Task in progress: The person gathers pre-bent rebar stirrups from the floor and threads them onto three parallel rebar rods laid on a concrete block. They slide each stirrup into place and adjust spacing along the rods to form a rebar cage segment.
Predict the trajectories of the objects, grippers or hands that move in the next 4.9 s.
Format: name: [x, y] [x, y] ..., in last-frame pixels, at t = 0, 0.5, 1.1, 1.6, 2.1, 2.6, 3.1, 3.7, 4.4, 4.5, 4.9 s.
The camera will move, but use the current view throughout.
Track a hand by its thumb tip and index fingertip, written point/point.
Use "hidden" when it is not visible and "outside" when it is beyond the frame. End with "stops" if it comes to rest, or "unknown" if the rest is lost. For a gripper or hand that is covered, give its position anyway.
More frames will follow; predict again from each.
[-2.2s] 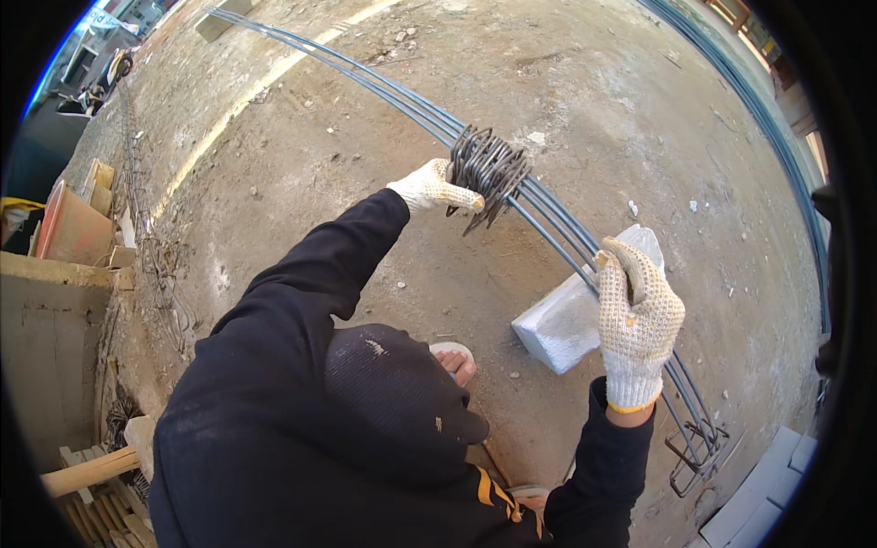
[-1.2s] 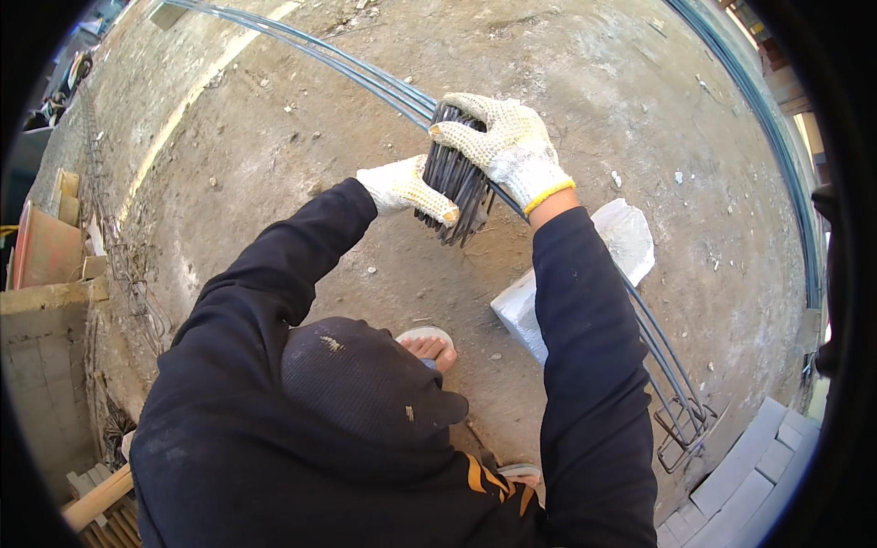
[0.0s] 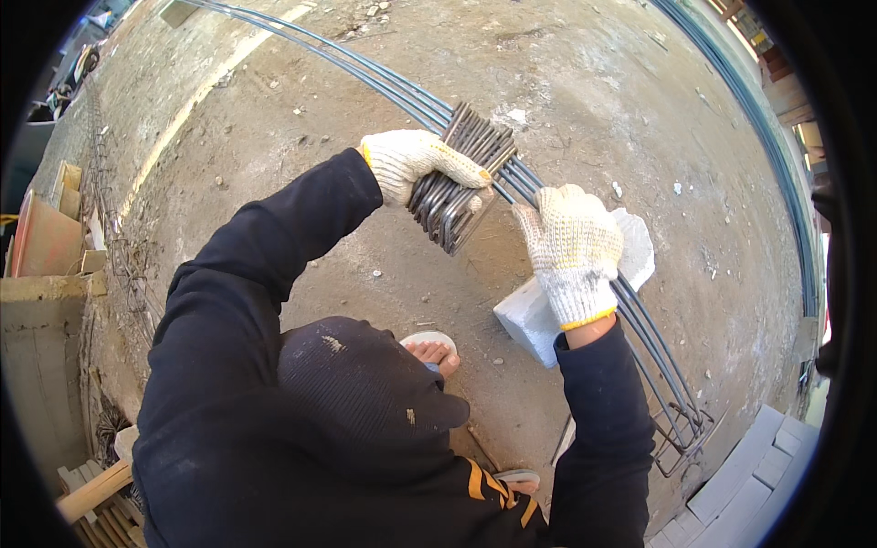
large bunch of rebar stirrups: [462, 178] [461, 146] [474, 162] [480, 166] [474, 167] [468, 164] [464, 157] stops
left hand: [477, 176]/[484, 176] [493, 135]/[496, 142] [489, 168]/[482, 167] [463, 184]/[471, 173] [473, 174]/[433, 149] [414, 99]/[400, 84] [293, 47]/[288, 61] [283, 36]/[277, 48] [278, 57]/[273, 68] [277, 50]/[272, 62] [287, 29]/[284, 33]
right hand: [526, 210]/[544, 188] [512, 220]/[516, 211] [499, 244]/[499, 226] [486, 251]/[491, 237] [476, 232]/[496, 235] [477, 231]/[499, 236] [482, 230]/[503, 236] [496, 228]/[508, 233] [486, 231]/[505, 236] [489, 230]/[505, 234] [494, 223]/[509, 228]

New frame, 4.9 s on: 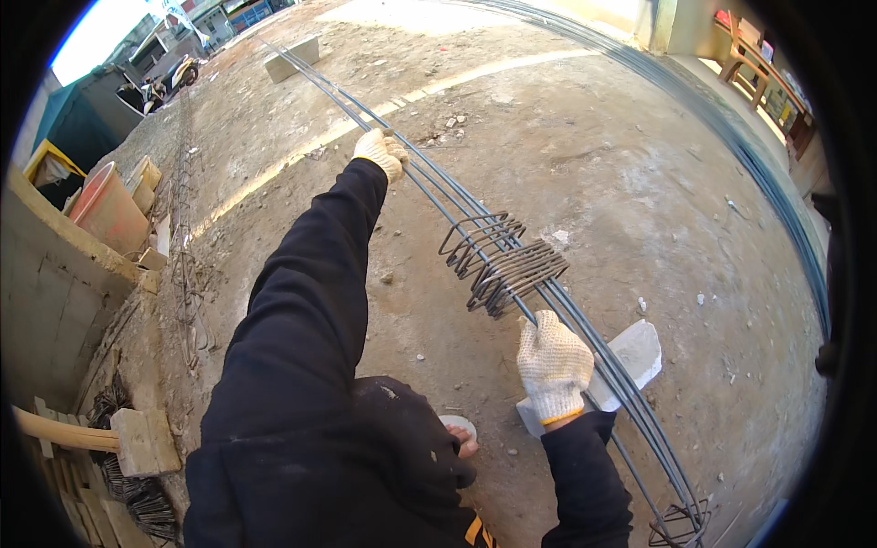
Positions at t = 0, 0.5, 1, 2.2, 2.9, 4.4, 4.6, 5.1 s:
left hand: [383, 127]/[381, 131] [395, 127]/[391, 135] [387, 128]/[383, 139] [442, 165]/[427, 163] [439, 166]/[435, 158] [448, 150]/[435, 146] [441, 147]/[429, 145] [440, 164]/[421, 160]
right hand: [526, 323]/[538, 329] [530, 326]/[543, 333] [526, 327]/[540, 332] [583, 310]/[592, 320] [574, 308]/[588, 321] stops

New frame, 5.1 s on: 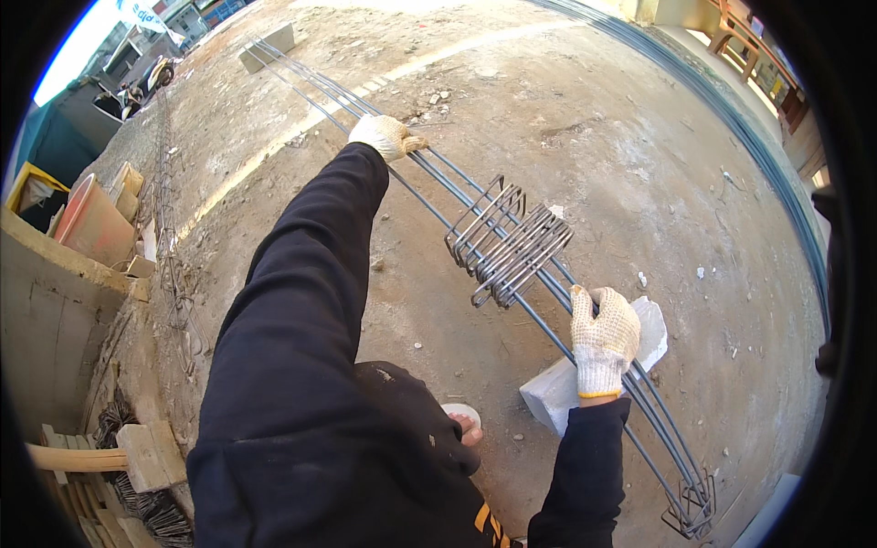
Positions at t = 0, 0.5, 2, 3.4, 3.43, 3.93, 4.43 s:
small bunch of rebar stirrups: [691, 504] [691, 504] [689, 479] [654, 423] [653, 421] [656, 425] [645, 411]
bundle of long rebar rods: [548, 285] [574, 308] stops
left hand: [425, 143]/[405, 140] [467, 92]/[465, 66] [649, 512]/[677, 482] [665, 393]/[658, 370] [659, 393]/[655, 369] [668, 408]/[656, 383] [663, 384]/[653, 357]
right hand: [577, 293]/[590, 304] [622, 405]/[638, 380] [700, 476]/[695, 472] [657, 442]/[650, 452] [656, 440]/[650, 450] [667, 450]/[671, 453] [661, 464]/[654, 465]

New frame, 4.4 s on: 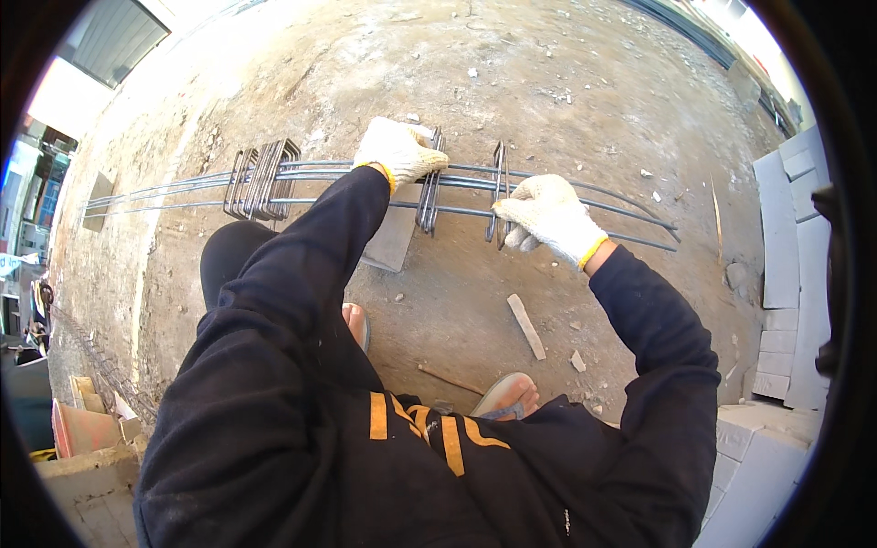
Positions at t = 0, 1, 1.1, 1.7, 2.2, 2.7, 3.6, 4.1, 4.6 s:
small bunch of rebar stirrups: [441, 185] [439, 190] [441, 190] [415, 184] [389, 172] [397, 147] [314, 186] stops
bundle of long rebar rods: [319, 174] [319, 174] [319, 174] [315, 172] [306, 170] [297, 166] [346, 176] [292, 182] [292, 182]
left hand: [446, 157]/[427, 150] [455, 190]/[446, 200] [458, 193]/[447, 203] [427, 170]/[429, 175] [381, 171]/[388, 171] [384, 151]/[392, 152] [330, 200]/[306, 204] [278, 285]/[286, 252] [231, 313]/[252, 313]
right hand: [499, 206]/[505, 216] [482, 201]/[486, 156] [489, 207]/[489, 150] [495, 204]/[510, 208] [499, 203]/[515, 206] [505, 199]/[522, 199] [487, 193]/[528, 201] [605, 405]/[590, 354] [611, 512]/[607, 490]

